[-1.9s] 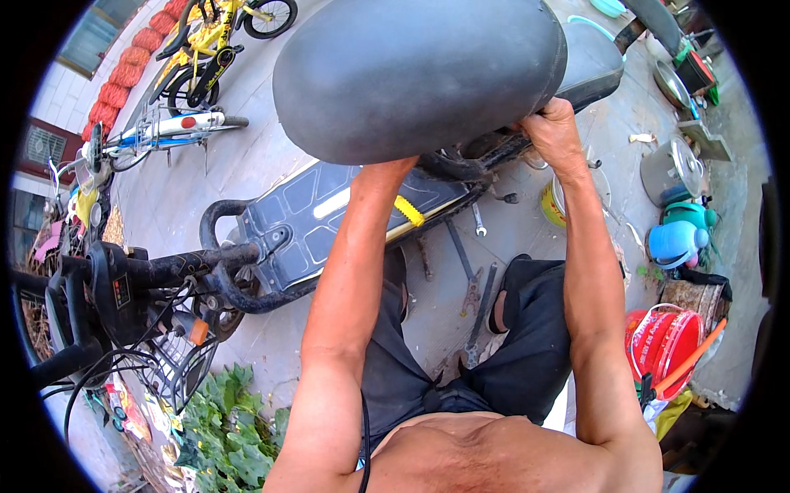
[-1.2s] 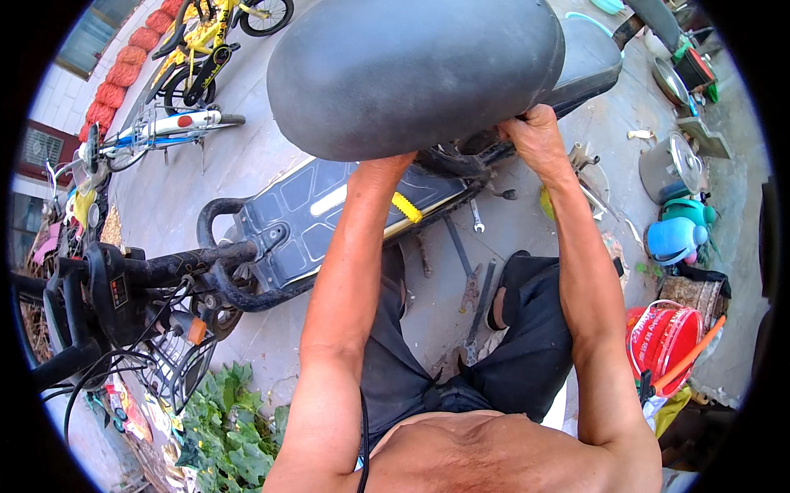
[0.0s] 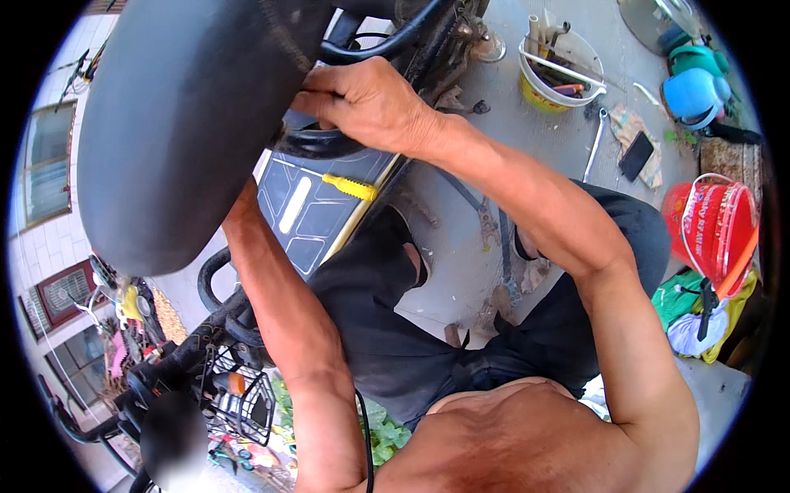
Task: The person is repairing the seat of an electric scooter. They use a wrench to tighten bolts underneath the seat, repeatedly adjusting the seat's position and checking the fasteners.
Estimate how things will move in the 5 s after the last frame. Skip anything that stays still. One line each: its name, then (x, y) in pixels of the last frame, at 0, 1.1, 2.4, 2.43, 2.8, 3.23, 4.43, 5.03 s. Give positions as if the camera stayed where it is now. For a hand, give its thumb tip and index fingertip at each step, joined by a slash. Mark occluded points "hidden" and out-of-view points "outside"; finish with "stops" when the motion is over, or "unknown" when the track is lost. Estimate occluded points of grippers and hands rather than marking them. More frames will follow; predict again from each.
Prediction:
right hand: (301, 108)/(302, 104) (292, 103)/(299, 97) (303, 112)/(306, 121) (303, 110)/(306, 120) (315, 108)/(327, 126) (327, 112)/(335, 125) (325, 73)/(328, 62) (326, 72)/(326, 67)

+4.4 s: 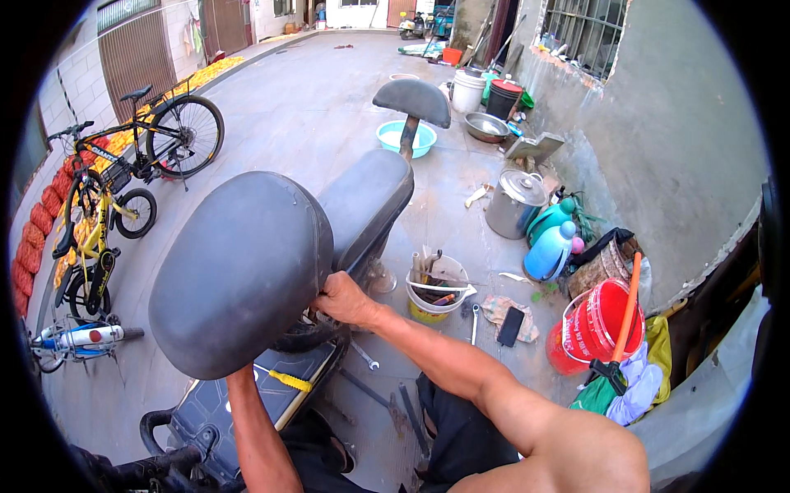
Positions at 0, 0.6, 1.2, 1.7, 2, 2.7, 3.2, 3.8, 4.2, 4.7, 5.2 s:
left hand: (239, 324)/(222, 308) (244, 320)/(218, 302) (237, 319)/(208, 302) (235, 320)/(207, 302) (235, 321)/(208, 304) stops
right hand: (304, 298)/(304, 291) (304, 297)/(301, 294) (302, 300)/(296, 295) (285, 318)/(279, 316) (275, 326)/(272, 328) (297, 317)/(291, 313) (297, 309)/(294, 307) (303, 304)/(299, 300) (305, 302)/(299, 298) (304, 297)/(301, 291) (302, 292)/(304, 286)

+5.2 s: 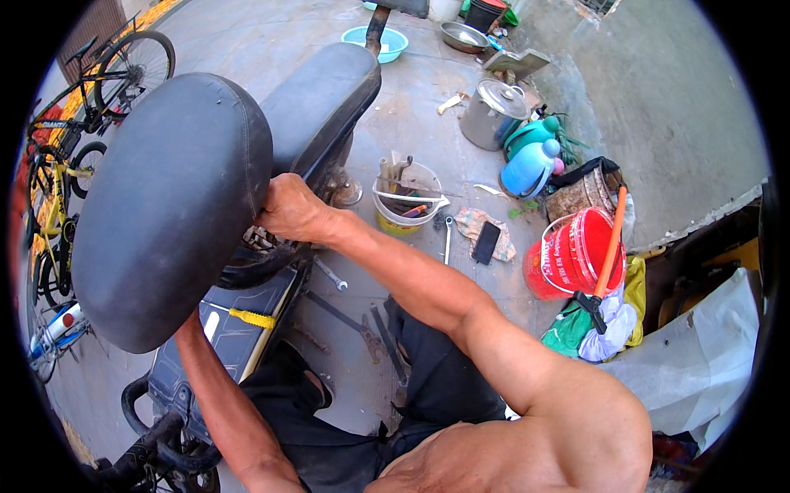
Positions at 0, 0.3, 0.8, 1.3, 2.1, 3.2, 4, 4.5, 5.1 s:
left hand: (177, 267)/(153, 255) (177, 266)/(155, 254) (174, 271)/(154, 259) (178, 264)/(158, 251) (242, 258)/(240, 257) (214, 251)/(208, 242) (210, 255)/(192, 236) unknown
right hand: (246, 216)/(248, 208) (235, 246)/(232, 239) (238, 241)/(233, 237) (241, 256)/(233, 255) (285, 246)/(275, 239) (274, 208)/(272, 207) (270, 199)/(268, 204) (267, 202)/(266, 207) (267, 205)/(262, 206)

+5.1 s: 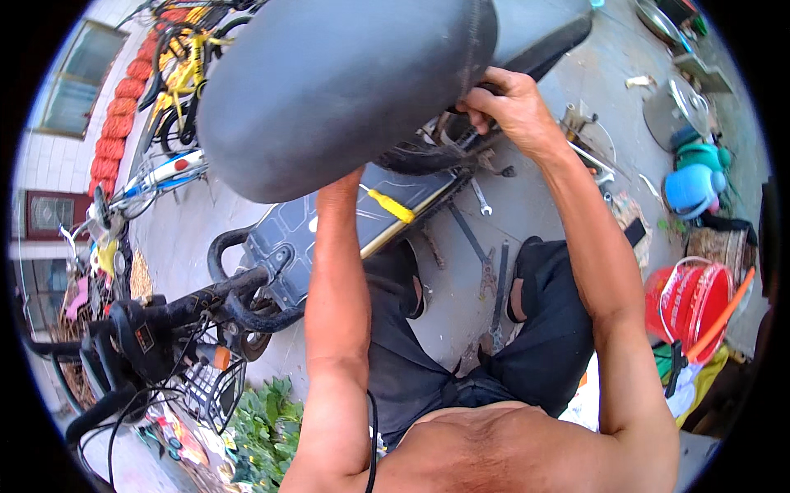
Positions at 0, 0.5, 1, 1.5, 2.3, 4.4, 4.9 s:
right hand: (465, 95)/(457, 95) (452, 97)/(444, 90) (459, 99)/(449, 93) (473, 90)/(465, 88) (463, 98)/(453, 95) (453, 86)/(451, 76) (454, 89)/(448, 76)

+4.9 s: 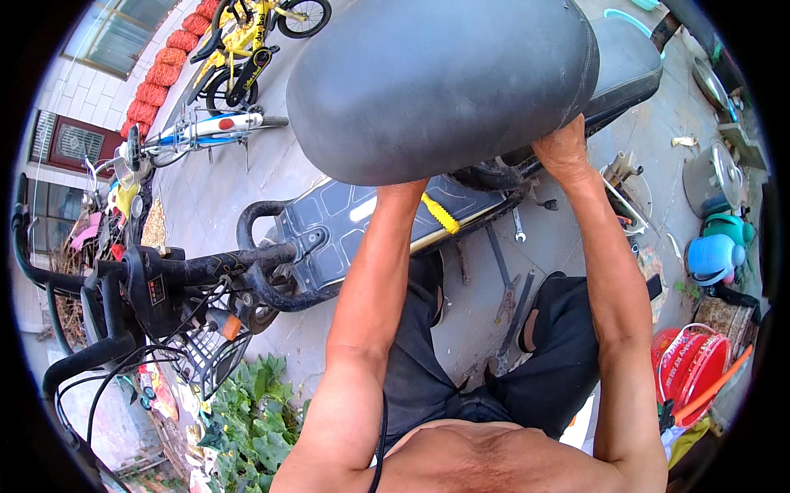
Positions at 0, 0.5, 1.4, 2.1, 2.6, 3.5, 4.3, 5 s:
right hand: (531, 117)/(528, 102) (522, 116)/(522, 101) (525, 109)/(522, 91) (501, 121)/(508, 104) (495, 121)/(499, 102) (514, 123)/(517, 118) (529, 147)/(531, 133) (541, 136)/(537, 125)

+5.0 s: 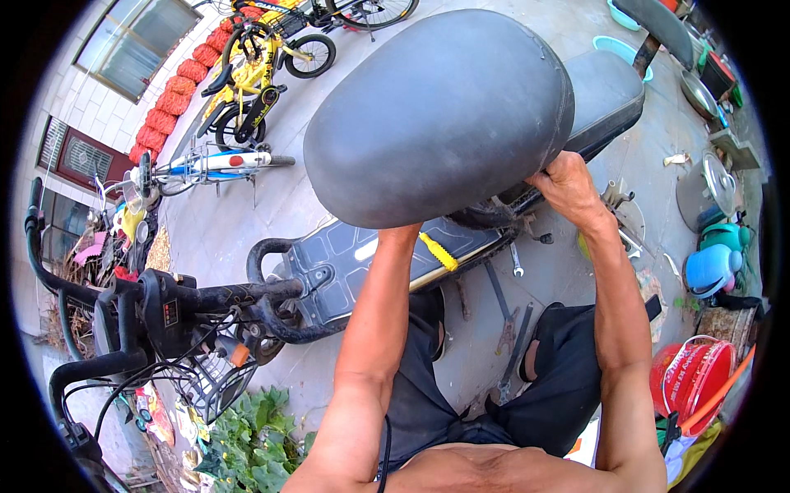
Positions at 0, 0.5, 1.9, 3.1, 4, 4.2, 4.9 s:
right hand: (528, 175)/(525, 165) (520, 171)/(513, 161) (525, 179)/(518, 175) (534, 168)/(526, 156) (520, 176)/(512, 163) (514, 180)/(506, 170) (514, 180)/(508, 172)

